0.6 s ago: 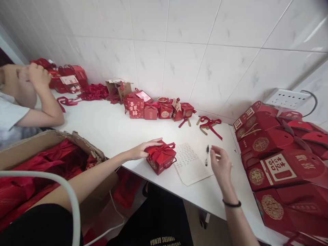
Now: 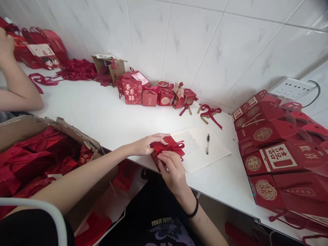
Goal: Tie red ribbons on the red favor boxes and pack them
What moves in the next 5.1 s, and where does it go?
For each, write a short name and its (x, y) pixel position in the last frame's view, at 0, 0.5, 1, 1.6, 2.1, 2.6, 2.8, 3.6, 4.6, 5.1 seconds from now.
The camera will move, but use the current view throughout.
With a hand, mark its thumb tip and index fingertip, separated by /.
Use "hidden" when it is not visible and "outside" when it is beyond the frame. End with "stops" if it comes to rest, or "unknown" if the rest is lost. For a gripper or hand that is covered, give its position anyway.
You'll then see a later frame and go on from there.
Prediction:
left hand: (153, 150)/(168, 147) (157, 144)/(169, 146) (168, 152)/(166, 152) (167, 151)/(166, 152) (168, 151)/(166, 152) (169, 152)/(166, 151) (169, 152)/(167, 151) (168, 153)/(167, 152) (169, 153)/(171, 154) (170, 151)/(170, 151)
right hand: (161, 159)/(156, 157) (166, 163)/(164, 156) (163, 164)/(161, 168) (162, 168)/(162, 172) (169, 168)/(170, 167) (178, 144)/(177, 150) (179, 147)/(178, 147) (179, 150)/(179, 150) (186, 148)/(183, 144) (183, 157)/(188, 169)

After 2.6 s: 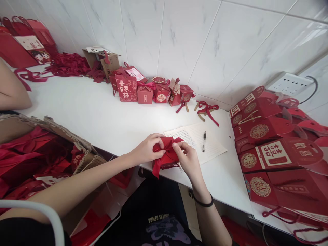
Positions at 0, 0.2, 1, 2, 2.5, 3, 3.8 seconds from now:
right hand: (173, 144)/(172, 150) (174, 146)/(174, 147) (175, 149)/(174, 150) (181, 148)/(178, 143) (178, 157)/(183, 169) (176, 164)/(178, 176) (186, 168)/(189, 178)

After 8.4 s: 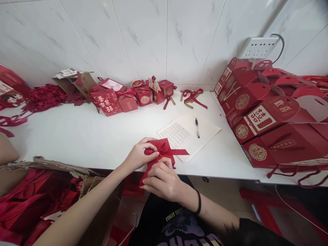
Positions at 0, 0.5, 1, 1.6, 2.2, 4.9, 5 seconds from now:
red favor box with gold emblem and ribbon bow: (160, 154) (162, 156) (160, 157) (162, 155) (165, 155) outside outside
left hand: (158, 153)/(157, 153) (159, 153)/(157, 153) (147, 144)/(142, 152) (152, 147)/(146, 157) (153, 145)/(146, 145) unknown
right hand: (143, 184)/(146, 184) (175, 157)/(183, 168) (162, 147)/(165, 148) (170, 144)/(176, 152) (191, 136)/(192, 146) unknown

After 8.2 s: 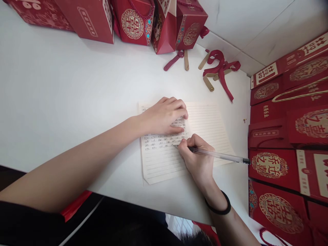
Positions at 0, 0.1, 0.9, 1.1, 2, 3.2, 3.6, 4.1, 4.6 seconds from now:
pinkish-red favor box with satin bow: (90, 18) (90, 18) (90, 18) (90, 18) outside (95, 165) (87, 174) (95, 169) (94, 169)
clear pen with black grip: (214, 154) (214, 154) (216, 153) (231, 146) (225, 136) (223, 164) stops
left hand: (182, 130)/(185, 121) (182, 130)/(185, 121) (182, 130)/(185, 121) (183, 130)/(184, 121) (99, 17)/outside outside/(41, 129) (57, 192)/(70, 179) (67, 173)/(65, 178) (69, 179)/(70, 175)
right hand: (183, 141)/(193, 154) (183, 141)/(194, 154) (185, 141)/(197, 154) (209, 126)/(213, 142) (233, 121)/(211, 122) (124, 182)/(130, 156) (86, 192)/(112, 189) (113, 183)/(120, 195) (107, 206)/(120, 216)

